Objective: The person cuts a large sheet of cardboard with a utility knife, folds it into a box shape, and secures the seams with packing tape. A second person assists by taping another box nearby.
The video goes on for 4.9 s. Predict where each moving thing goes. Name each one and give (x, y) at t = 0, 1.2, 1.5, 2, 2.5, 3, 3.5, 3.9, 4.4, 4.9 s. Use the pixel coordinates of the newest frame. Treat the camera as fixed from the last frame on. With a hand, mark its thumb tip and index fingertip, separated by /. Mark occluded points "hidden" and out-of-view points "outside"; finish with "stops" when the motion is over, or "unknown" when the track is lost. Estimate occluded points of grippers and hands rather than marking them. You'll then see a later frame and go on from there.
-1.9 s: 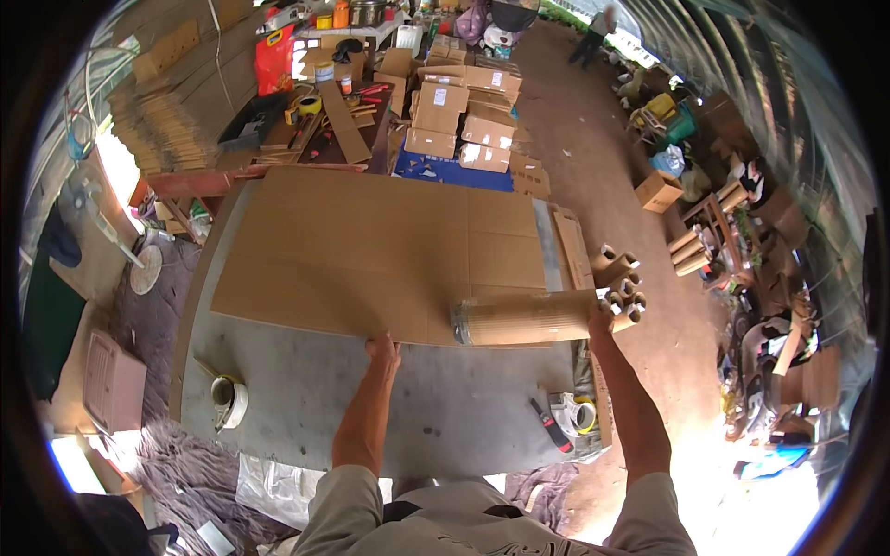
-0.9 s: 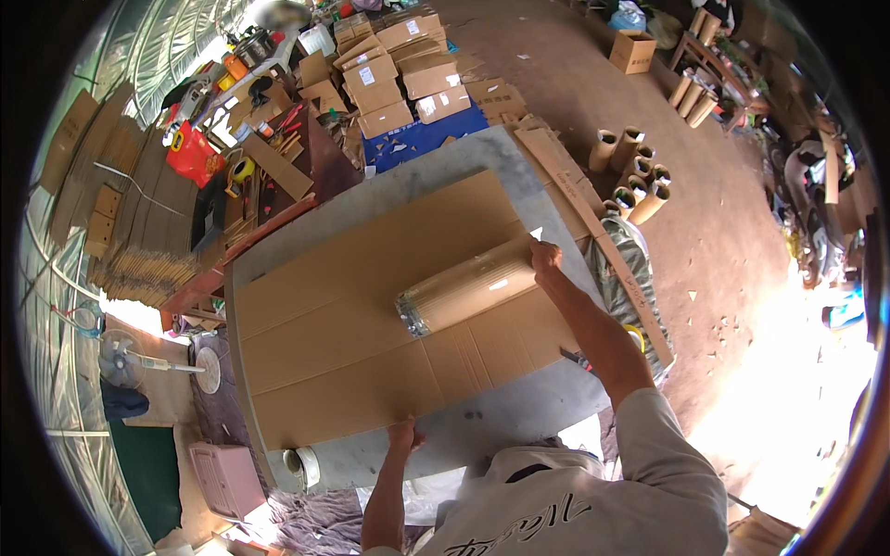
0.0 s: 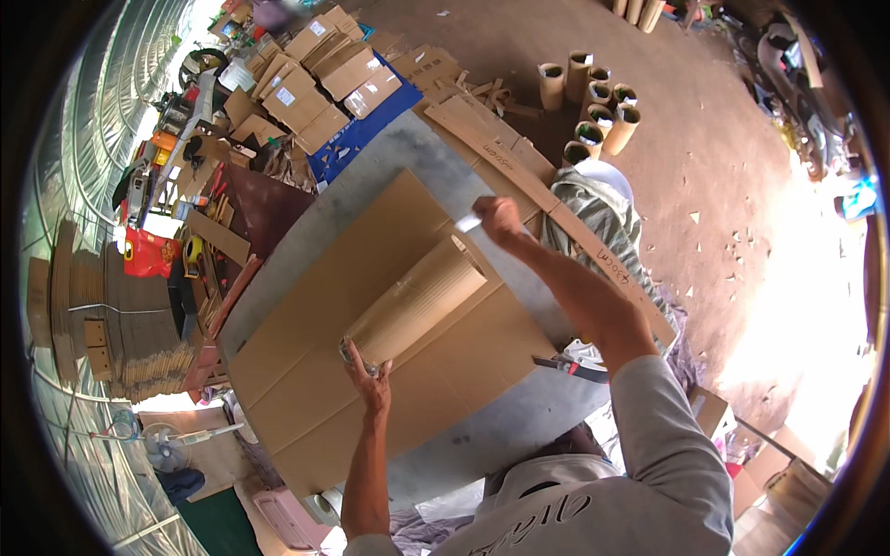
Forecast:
rolled cardboard tube: (414, 304) (417, 300) (416, 293) (409, 306) (409, 306) (407, 305) (399, 308) (401, 289) (455, 162) (510, 186)
red and black utility knife: (570, 368) (566, 371) (563, 366) (465, 414) (377, 362) (383, 353) (418, 412) (505, 427) (520, 408) (535, 392)
small white paper slip: (467, 222) (535, 246) stops
left hand: (390, 359)/(349, 340) (386, 359)/(358, 328) (375, 336)/(366, 320) (401, 309)/(390, 289) (403, 308)/(391, 288) (403, 309)/(392, 289) (393, 323)/(377, 302) (407, 310)/(386, 264) (495, 216)/(442, 186) (495, 251)/(458, 224)
right hand: (474, 212)/(472, 208) (589, 392)/(584, 380) (585, 380)/(582, 365) (471, 421)/(472, 409) (388, 377)/(375, 358) (399, 377)/(384, 355) (417, 413)/(415, 400) (511, 446)/(513, 431) (525, 425)/(527, 432) (540, 402)/(542, 416)

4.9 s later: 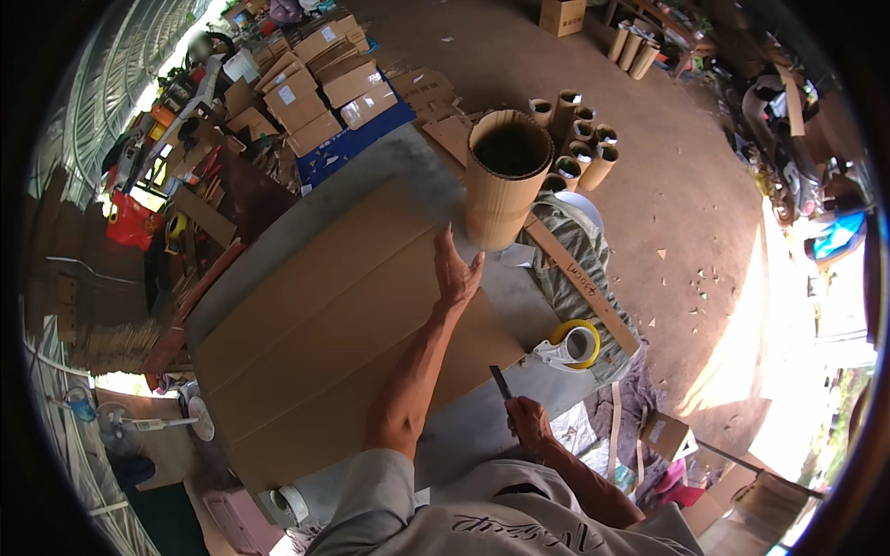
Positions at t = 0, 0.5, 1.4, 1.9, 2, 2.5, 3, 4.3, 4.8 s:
large creased cardboard sheet: (355, 336) (355, 336) (362, 353) (360, 356) stops
red and black utility knife: (505, 391) (468, 411) (346, 317) (318, 271) (320, 267) (320, 268) (319, 270) (322, 260) (324, 262)
left hand: (481, 254)/(452, 223) (340, 380)/(323, 363) (326, 331)/(320, 311) stops
right hand: (508, 401)/(509, 416) (467, 411)/(460, 404) (345, 319)/(342, 295) (316, 273)/(316, 269) (317, 268)/(317, 263) (317, 268)/(314, 262) (318, 267)/(312, 264) (321, 260)/(317, 253) (320, 262)/(318, 253)

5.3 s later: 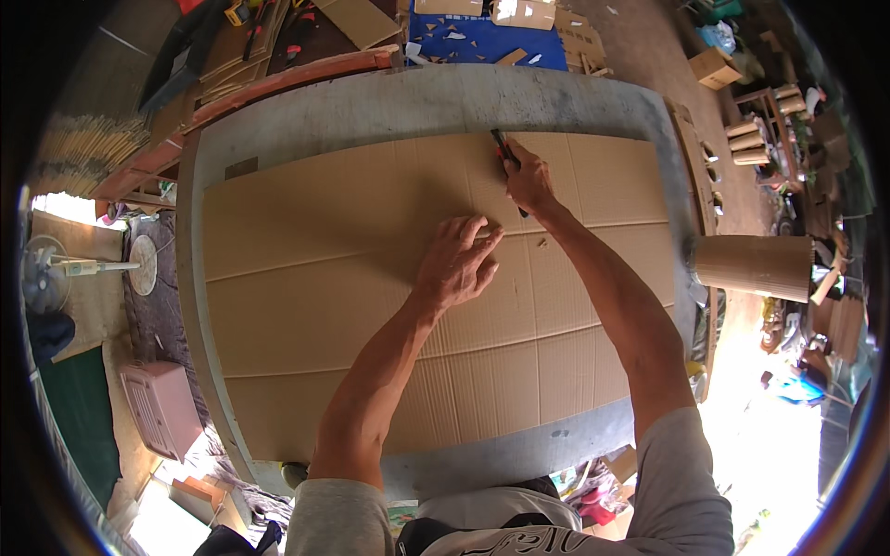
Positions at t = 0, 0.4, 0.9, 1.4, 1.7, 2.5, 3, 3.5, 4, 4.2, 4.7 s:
large creased cardboard sheet: (438, 289) (437, 291) (430, 296) (432, 296) (432, 298) (433, 296) (432, 294) (439, 295) (447, 296) (452, 302) (476, 302)
red and black utility knife: (509, 164) (499, 153) (514, 161) (519, 174) (520, 186) (525, 239) (529, 273) (529, 310) (529, 348) (525, 340) (527, 398)
left hand: (492, 265)/(501, 233) (491, 266)/(495, 229) (492, 263)/(493, 223) (495, 261)/(493, 222) (494, 259)/(493, 221) (494, 258)/(490, 221) (493, 256)/(491, 220) (494, 255)/(491, 217) (490, 278)/(488, 242) (480, 346)/(478, 315) (482, 338)/(479, 307)
right hand: (505, 161)/(505, 142) (499, 165)/(498, 152) (501, 160)/(504, 155) (512, 177)/(512, 163) (513, 182)/(513, 172) (521, 233)/(519, 221) (526, 271)/(522, 253) (529, 315)/(526, 296) (532, 370)/(530, 332) (526, 362)/(527, 327) (527, 416)/(528, 388)

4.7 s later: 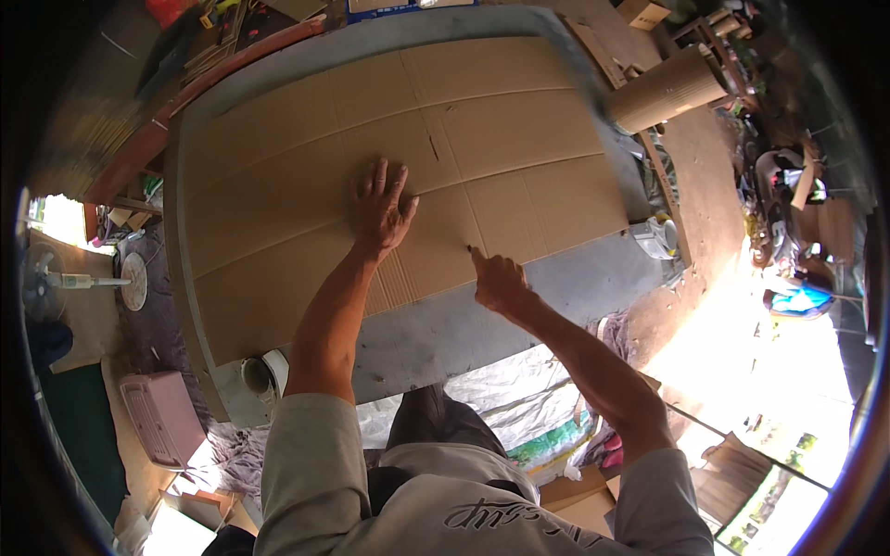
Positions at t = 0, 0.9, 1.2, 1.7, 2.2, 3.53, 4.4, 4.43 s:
large creased cardboard sheet: (400, 164) (392, 151) (385, 141) (343, 123) (354, 98) (297, 93) (346, 155) (347, 156)
red and black utility knife: (478, 261) (530, 251) (511, 240) (464, 245) (473, 219) (438, 253) (480, 295) (480, 296)
left hand: (415, 199)/(404, 167) (410, 312)/(396, 259) (408, 291)/(394, 247) (352, 249)/(342, 202) (323, 272)/(330, 227) (258, 273)/(250, 228) (315, 304)/(313, 270) (314, 304)/(312, 271)
right hand: (484, 281)/(477, 251) (518, 238)/(520, 243) (512, 215)/(509, 227) (475, 205)/(472, 201) (459, 185)/(464, 187) (444, 198)/(439, 200) (484, 241)/(481, 241) (483, 242)/(479, 242)

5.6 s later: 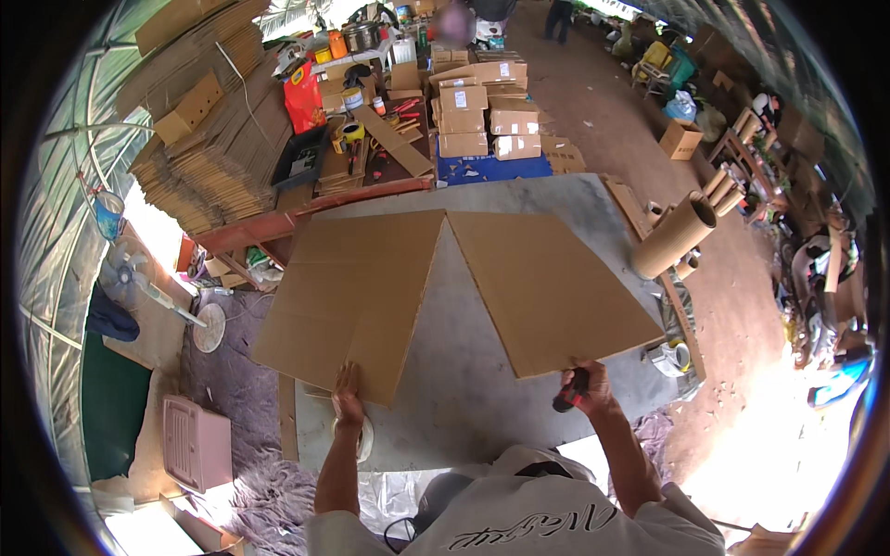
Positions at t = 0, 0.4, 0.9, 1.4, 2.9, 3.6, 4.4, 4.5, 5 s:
large creased cardboard sheet: (549, 292) (559, 308) (577, 343) (543, 316) (543, 321) (544, 340) (544, 340) (544, 340) (544, 321)
flat cardboard piece: (355, 299) (327, 310) (281, 320) (361, 295) (356, 308) stops
rolled cardboard tube: (673, 236) (673, 236) (673, 236) (673, 236) (676, 238) (541, 321) stops
red and black utility knife: (572, 391) (599, 411) (633, 453) (542, 432) (632, 350) stops
left hand: (357, 386)/(357, 368) (313, 392)/(311, 376) (248, 397)/(243, 377) (381, 378)/(382, 359) (477, 358)/(475, 366) (481, 356)/(465, 348) (510, 340)/(489, 347) stops
right hand: (577, 359)/(576, 356) (605, 381)/(603, 377) (631, 432)/(626, 433) (542, 413)/(539, 417) (675, 221)/(688, 226) (592, 290)/(589, 295) (586, 279)/(591, 274) (553, 270)/(554, 257) (511, 269)/(494, 240)

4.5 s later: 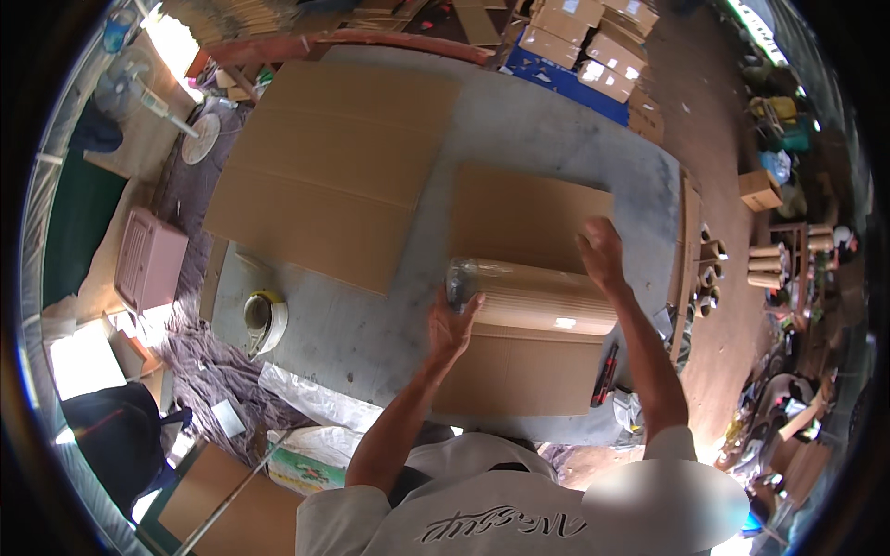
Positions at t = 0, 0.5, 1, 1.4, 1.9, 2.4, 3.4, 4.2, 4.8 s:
large creased cardboard sheet: (526, 299) (536, 286) (531, 327) (526, 333) (526, 334) (524, 336) (524, 333) (535, 301) (542, 316)
rolled cardboard tube: (531, 295) (541, 296) (534, 288) (535, 288) (538, 287) (532, 284) (528, 281) (508, 276) hidden
left hand: (486, 297)/(462, 289) (485, 297)/(461, 291) (490, 295)/(459, 273) (503, 293)/(514, 261) (501, 288)/(509, 259) (493, 306)/(501, 277) (455, 392)/(461, 392) (512, 307)/(498, 304) (490, 317)/(491, 300)
right hand: (579, 240)/(589, 226) (532, 207)/(531, 163) (539, 248)/(545, 238) (542, 242)/(546, 238) (543, 244)/(546, 238) (527, 278)/(537, 262) (523, 294)/(534, 267) (523, 305)/(525, 268) (517, 318)/(527, 305)

